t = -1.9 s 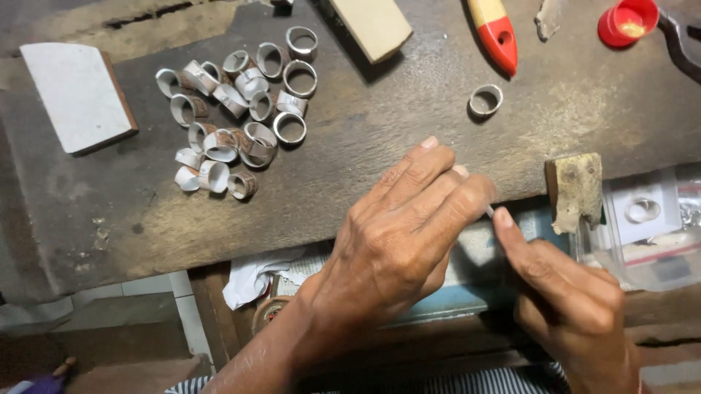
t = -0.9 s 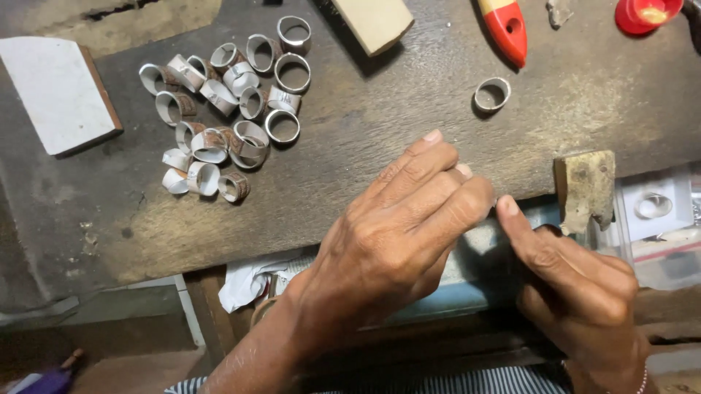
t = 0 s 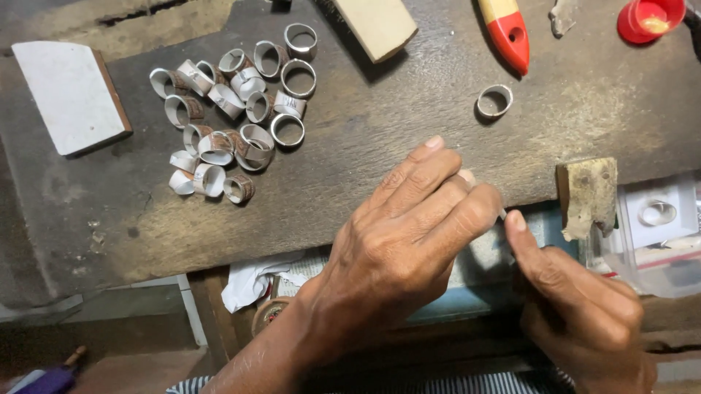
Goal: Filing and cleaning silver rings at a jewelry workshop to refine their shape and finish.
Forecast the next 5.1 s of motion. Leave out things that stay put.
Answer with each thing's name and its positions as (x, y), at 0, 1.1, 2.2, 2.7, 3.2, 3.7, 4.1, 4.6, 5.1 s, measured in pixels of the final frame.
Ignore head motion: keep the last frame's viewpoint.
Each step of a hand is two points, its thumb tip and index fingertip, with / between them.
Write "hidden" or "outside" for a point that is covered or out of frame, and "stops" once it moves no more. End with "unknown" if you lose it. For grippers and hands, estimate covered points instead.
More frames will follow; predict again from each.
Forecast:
wide silver ring: hidden hidden (483, 185) (483, 186) (518, 195) (506, 218) (508, 229) (531, 247) (536, 263)
small metal hand file: (503, 214) (500, 199) hidden (507, 227) (505, 216) (580, 216) (587, 194) (587, 196) (584, 207)
left hand: (449, 197)/(490, 202) (448, 200)/(501, 203) (474, 200)/(498, 201) (472, 208)/(504, 201) (455, 204)/(514, 198) (487, 215)/(510, 201) (498, 229)/(523, 211) (501, 248)/(547, 226) (539, 315)/(540, 309)
right hand: (546, 269)/(512, 225) (536, 262)/(513, 220) (547, 270)/(512, 228) (560, 276)/(517, 239) (556, 264)/(519, 228) (577, 279)/(596, 247) (576, 250)/(598, 219) (568, 256)/(604, 216) (567, 256)/(587, 223)

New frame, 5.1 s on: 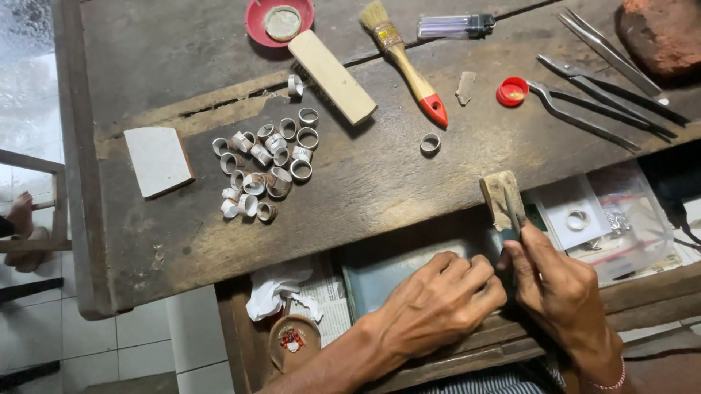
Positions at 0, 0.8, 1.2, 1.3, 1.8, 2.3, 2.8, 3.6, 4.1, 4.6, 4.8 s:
wide silver ring: (466, 232) (480, 253) (478, 263) (485, 255) (480, 254) (477, 247) (477, 249) (481, 247) (479, 247) stops
small metal hand file: (513, 212) (492, 254) (491, 267) (494, 261) (485, 257) (487, 247) (491, 244) (494, 244) (494, 255) (486, 261) (501, 260)
left hand: (488, 285)/(489, 282) (486, 267)/(482, 266) (494, 266)/(475, 277) (494, 264)/(487, 266) (489, 267)/(477, 254) (484, 263)/(475, 228) (482, 265)/(479, 235) (484, 265)/(475, 234) (484, 262)/(480, 232) (484, 268)/(478, 235) (478, 264)/(481, 234)
right hand: (511, 251)/(517, 223) (515, 274)/(499, 257) (486, 284)/(487, 264) (492, 268)/(492, 259) (496, 268)/(485, 240) (486, 266)/(497, 232) (483, 260)/(499, 227) (492, 260)/(499, 233) (492, 258)/(493, 248) (488, 262)/(486, 253) (502, 265)/(498, 248)

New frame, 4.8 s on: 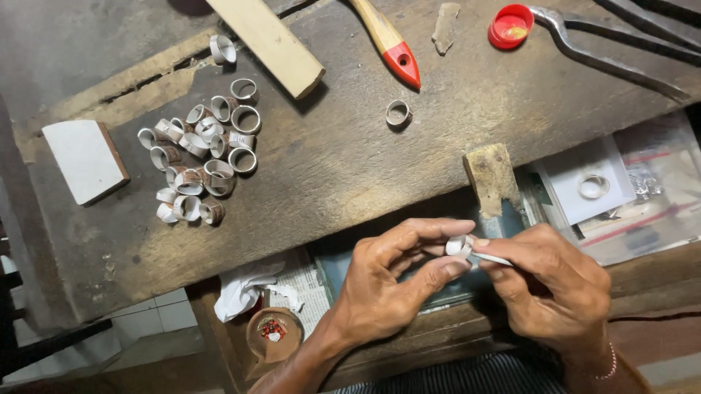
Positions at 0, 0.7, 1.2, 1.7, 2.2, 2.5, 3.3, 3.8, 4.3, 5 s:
wide silver ring: (459, 247) (472, 245) (463, 246) (458, 243) (455, 243) (454, 242) (468, 244) (466, 250) (467, 248) (486, 223)
small metal hand file: (491, 258) (486, 263) (471, 259) (483, 236) (470, 237) (468, 242) (472, 260) (469, 259) (477, 254) (527, 212)
left hand: (459, 270)/(465, 229) (462, 276)/(460, 234) (464, 274)/(461, 232) (465, 268)/(455, 228) (463, 265)/(452, 228) (464, 265)/(460, 226) (456, 261)/(458, 228) (454, 261)/(451, 241) (462, 273)/(450, 244) (482, 244)/(483, 234)
right hand: (492, 266)/(488, 244) (483, 264)/(488, 253) (484, 255)/(475, 252) (491, 250)/(486, 233) (482, 250)/(474, 234) (477, 253)/(470, 235) (482, 257)/(476, 249) (486, 260)/(478, 244) (490, 254)/(482, 236) (549, 242)/(541, 212)

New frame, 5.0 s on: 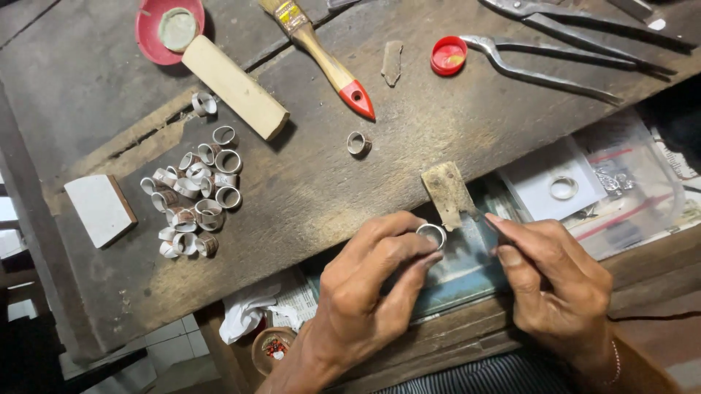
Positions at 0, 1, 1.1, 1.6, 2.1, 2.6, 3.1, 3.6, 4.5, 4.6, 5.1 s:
wide silver ring: (430, 236) (448, 190) (449, 183) (448, 176) (441, 179) stops
small metal hand file: (484, 220) (475, 203) (475, 202) (472, 198) (474, 203) (470, 190) (476, 190) (482, 193) (470, 190) stops
left hand: (428, 256)/(429, 247) (447, 202)/(448, 176) (449, 195)/(446, 170) (454, 187)/(448, 159) (448, 186)/(444, 162) (449, 189)/(445, 166) (447, 190)/(445, 169) (446, 191)/(443, 169) stops
right hand: (507, 247)/(497, 219) (504, 247)/(503, 215) (505, 246)/(501, 213) (517, 245)/(493, 208) (537, 252)/(495, 211) (511, 231)/(488, 194) (520, 218)/(496, 193) (546, 230)/(501, 199) (508, 227)/(486, 194) (522, 233)/(489, 202) (513, 221)/(488, 196)

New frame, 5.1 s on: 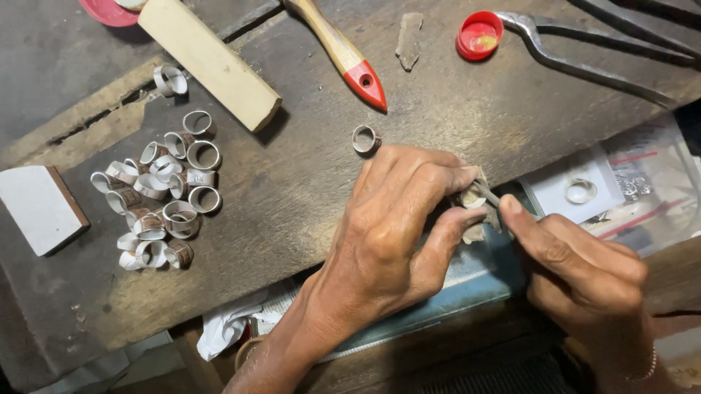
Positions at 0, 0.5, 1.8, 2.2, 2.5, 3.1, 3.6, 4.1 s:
wide silver ring: (472, 197) (471, 198) (481, 222) (493, 232) (487, 233) (494, 211) (472, 209) (467, 210)
small metal hand file: (489, 195) (500, 199) (483, 201) (483, 198) (484, 200) (487, 211) (493, 222) (496, 221)
left hand: (478, 205)/(467, 182) (474, 206)/(474, 182) (480, 242)/(477, 224) (469, 246)/(495, 244) (488, 262)/(492, 265) (473, 258)/(492, 221) (471, 225)/(472, 189) (467, 223)/(471, 180)
right hand: (530, 231)/(507, 204) (535, 223)/(522, 206) (506, 227)/(511, 209) (517, 224)/(510, 208) (531, 224)/(513, 207) (551, 238)/(521, 215) (543, 248)/(529, 232) (527, 247)/(529, 230)

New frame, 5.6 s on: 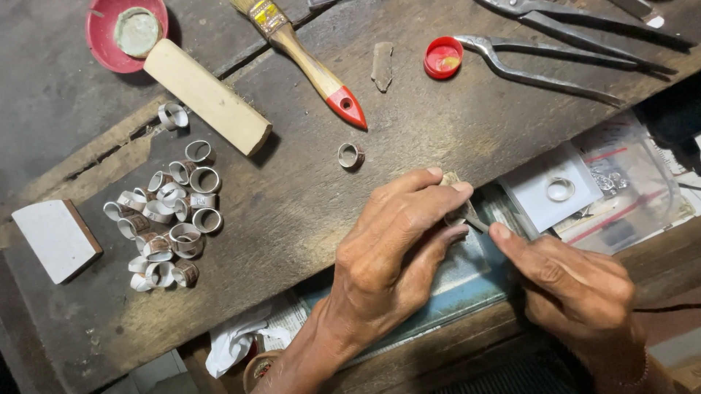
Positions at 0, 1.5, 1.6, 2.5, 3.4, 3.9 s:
left hand: (459, 227)/(459, 197) (457, 221)/(457, 205) (459, 221)/(456, 203) (455, 221)/(456, 208) (454, 218)/(454, 209) (442, 218)/(461, 223)
right hand: (525, 246)/(501, 228) (515, 251)/(498, 219) (515, 246)/(497, 215) (505, 263)/(492, 231) (512, 260)/(494, 232) (513, 255)/(492, 230)

